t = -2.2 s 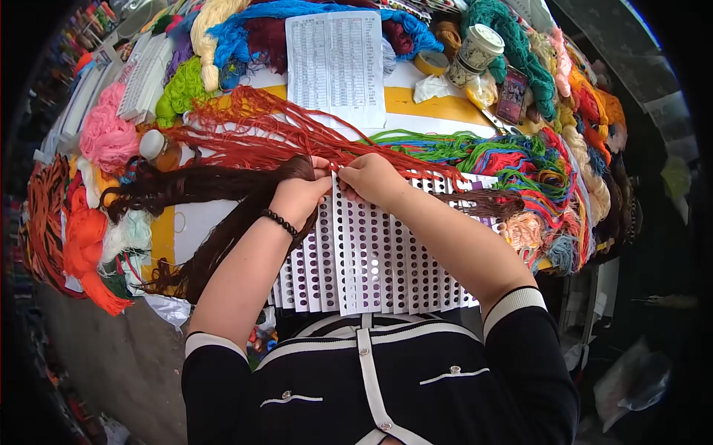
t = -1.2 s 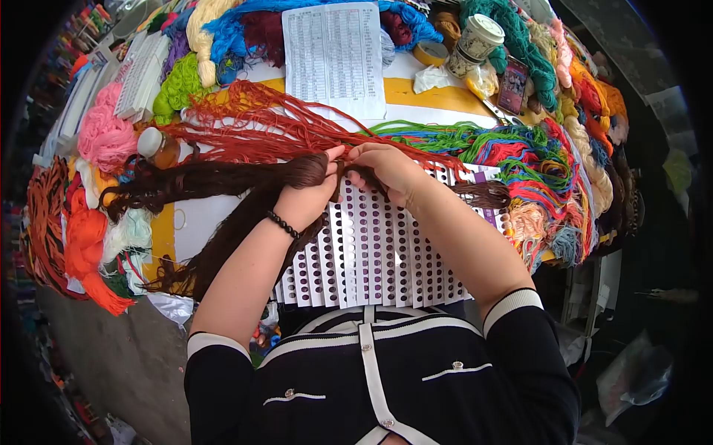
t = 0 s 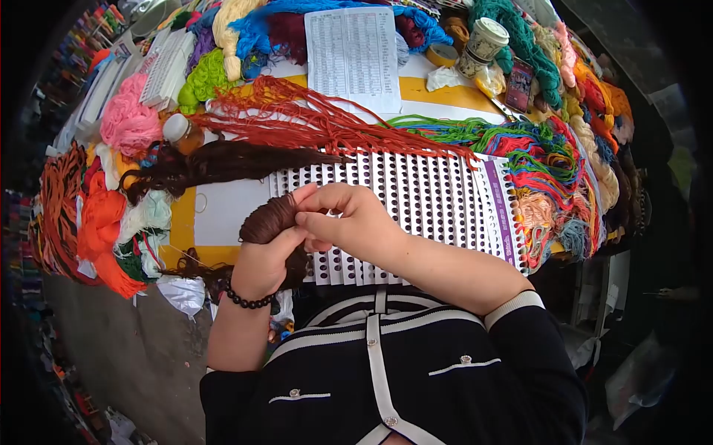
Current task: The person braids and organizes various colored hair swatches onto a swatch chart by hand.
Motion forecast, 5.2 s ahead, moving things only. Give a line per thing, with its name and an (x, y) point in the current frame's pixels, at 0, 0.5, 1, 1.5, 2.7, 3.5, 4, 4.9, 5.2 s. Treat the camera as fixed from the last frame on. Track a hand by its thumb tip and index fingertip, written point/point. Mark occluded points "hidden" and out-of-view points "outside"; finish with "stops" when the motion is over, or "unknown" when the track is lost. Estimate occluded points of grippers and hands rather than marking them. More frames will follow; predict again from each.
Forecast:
large dark brown thread bundle: (269, 222) (259, 237) (273, 246) (266, 244) (270, 244) (251, 268) (213, 285) (301, 168) (297, 170)
thin brown thread swatch: hidden hidden hidden hidden (325, 217) (346, 211) (489, 207) (492, 181) (487, 180)
left hand: (303, 228)/(311, 189) (286, 239)/(304, 213) (309, 244)/(310, 205) (296, 242)/(308, 214) (303, 243)/(310, 213) (195, 252)/(197, 222) (121, 288)/(119, 279) (364, 156)/(361, 147) (357, 161)/(354, 147)
right hand: (305, 220)/(300, 222) (311, 230)/(305, 232) (304, 232)/(302, 238) (310, 234)/(301, 232) (311, 230)/(304, 229) (402, 159)/(395, 159) (621, 147)/(618, 151) (376, 155)/(377, 170) (373, 156)/(374, 164)

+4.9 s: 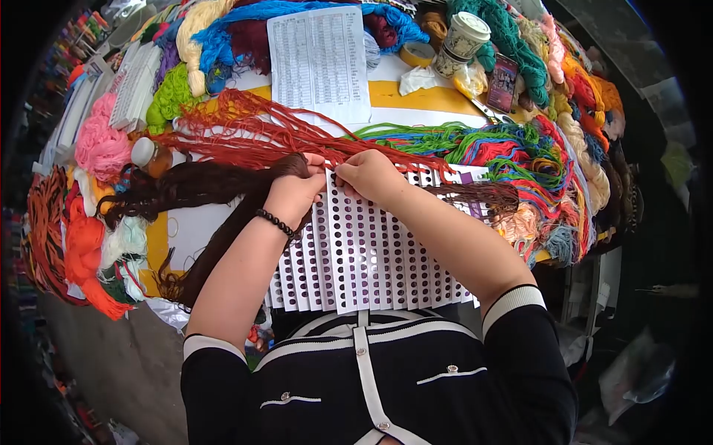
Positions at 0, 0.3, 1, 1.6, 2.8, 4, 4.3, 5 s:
large dark brown thread bundle: (262, 191) (259, 193) (263, 182) (243, 223) (239, 271) (250, 278) (238, 278) (237, 283)
thin brown thread swatch: (468, 196) (462, 195) (366, 189) (291, 176) hidden hidden hidden hidden
left hand: (327, 176)/(325, 164) (320, 180)/(318, 164) (315, 166)/(317, 151) (228, 152)/(240, 147) (272, 278)/(285, 247) (284, 274)/(287, 238) (265, 264)/(282, 248) (262, 261)/(284, 257)
right hand: (340, 173)/(342, 189) (337, 174)/(340, 181) (350, 171)/(343, 168) (340, 177)/(336, 176) (288, 265)/(281, 270) (283, 267)/(279, 271) (288, 269)/(282, 267) (289, 268)/(285, 267)

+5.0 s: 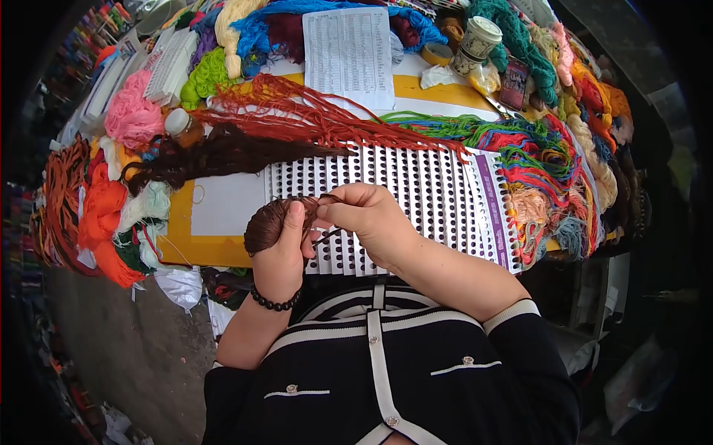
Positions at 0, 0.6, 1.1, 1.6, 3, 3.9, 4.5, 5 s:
large dark brown thread bundle: (270, 225) (271, 225) (276, 220) (280, 222) (282, 221) (285, 223) (230, 254) (212, 262)
thin brown thread swatch: hidden hidden (329, 186) (327, 197) (330, 199) (331, 201) (397, 206) (508, 195)
left hand: (298, 204)/(317, 205) (300, 206)/(315, 205) (301, 225)/(310, 191) (309, 226)/(317, 191) (309, 223)/(321, 191) (314, 224)/(325, 193) (140, 232)/(145, 222) (108, 254)/(111, 245)
right hand: (323, 212)/(318, 211) (323, 210)/(318, 209) (336, 187)/(332, 197) (323, 208)/(317, 213) (327, 211)/(320, 211) (323, 219)/(320, 221) (528, 138)/(516, 129) (623, 149)/(621, 156)

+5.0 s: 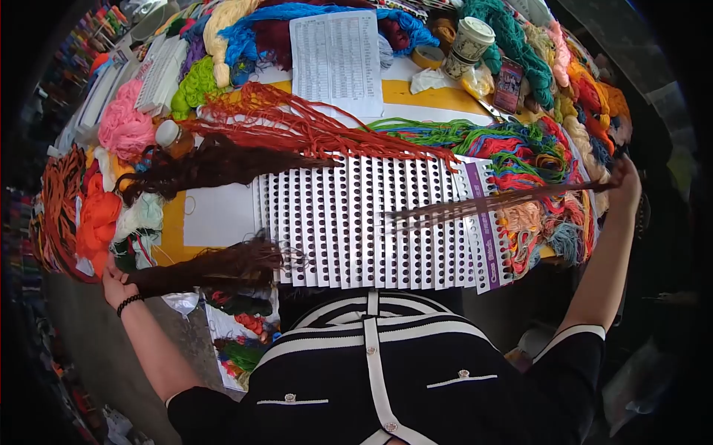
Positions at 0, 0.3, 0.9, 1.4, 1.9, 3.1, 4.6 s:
large dark brown thread bundle: (206, 270) (246, 241) (277, 176) (274, 177) (284, 171) (266, 204) (269, 231)
thin brown thread swatch: (501, 201) (529, 181) (483, 188) (479, 186) (395, 175) hidden hidden
left hand: (105, 264)/(108, 254) (229, 168)/(243, 158) (354, 160)/(351, 153) (340, 167)/(334, 151) (354, 158)/(355, 141) (290, 213)/(303, 185) (313, 220)/(326, 223)
right hand: (621, 153)/(619, 161) (455, 146)/(455, 143) (364, 157)/(367, 173) (369, 160)/(368, 163) (377, 157)/(372, 155) (331, 204)/(328, 202) (330, 226)/(323, 226)

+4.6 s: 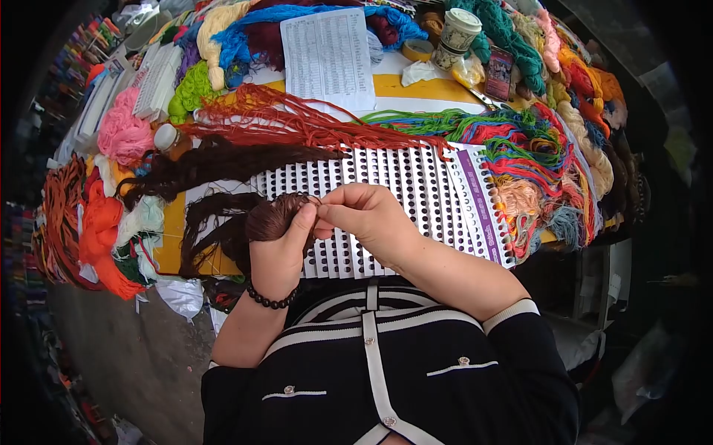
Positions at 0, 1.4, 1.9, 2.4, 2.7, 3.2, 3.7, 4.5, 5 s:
large dark brown thread bundle: (265, 220) (276, 220) (271, 220) (266, 222) (266, 222) (272, 218) (263, 214) (281, 222) (224, 229)
thin brown thread swatch: hidden hidden (334, 195) (333, 197) (333, 197) (330, 190) (326, 195) (335, 202) (393, 153)
left hand: (308, 207)/(321, 210) (309, 222)/(319, 191) (302, 226)/(313, 199) (302, 205)/(317, 209) (297, 204)/(312, 208) (304, 221)/(317, 189) (293, 212)/(304, 182) (315, 218)/(330, 198) (148, 204)/(152, 184)
right hand: (324, 212)/(318, 213) (318, 215)/(315, 218) (327, 211)/(324, 212) (327, 211)/(324, 214) (328, 210)/(325, 210) (327, 202)/(322, 208) (340, 193)/(338, 216) (322, 220)/(320, 223) (505, 126)/(488, 122)

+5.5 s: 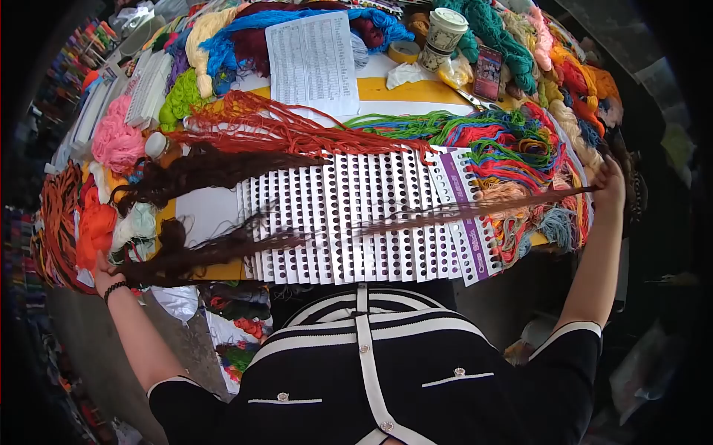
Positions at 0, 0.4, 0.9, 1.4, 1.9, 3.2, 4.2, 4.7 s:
large dark brown thread bundle: (189, 258) (241, 239) (268, 178) (263, 179) (267, 175) (255, 206) (259, 218) (250, 217)
thin brown thread swatch: (479, 209) (500, 194) (477, 189) (472, 189) (377, 169) hidden hidden hidden
left hand: (99, 260)/(98, 251) (241, 160)/(256, 151) (340, 156)/(339, 146) (324, 164)/(319, 149) (332, 152)/(337, 137) (285, 216)/(298, 183) (292, 228)/(306, 195) (281, 224)/(295, 193)
right hand: (607, 157)/(604, 159) (403, 147)/(402, 148) (353, 156)/(354, 168) (356, 156)/(355, 158) (361, 152)/(355, 150) (298, 209)/(295, 212) (310, 205)/(297, 205) (319, 197)/(307, 197)

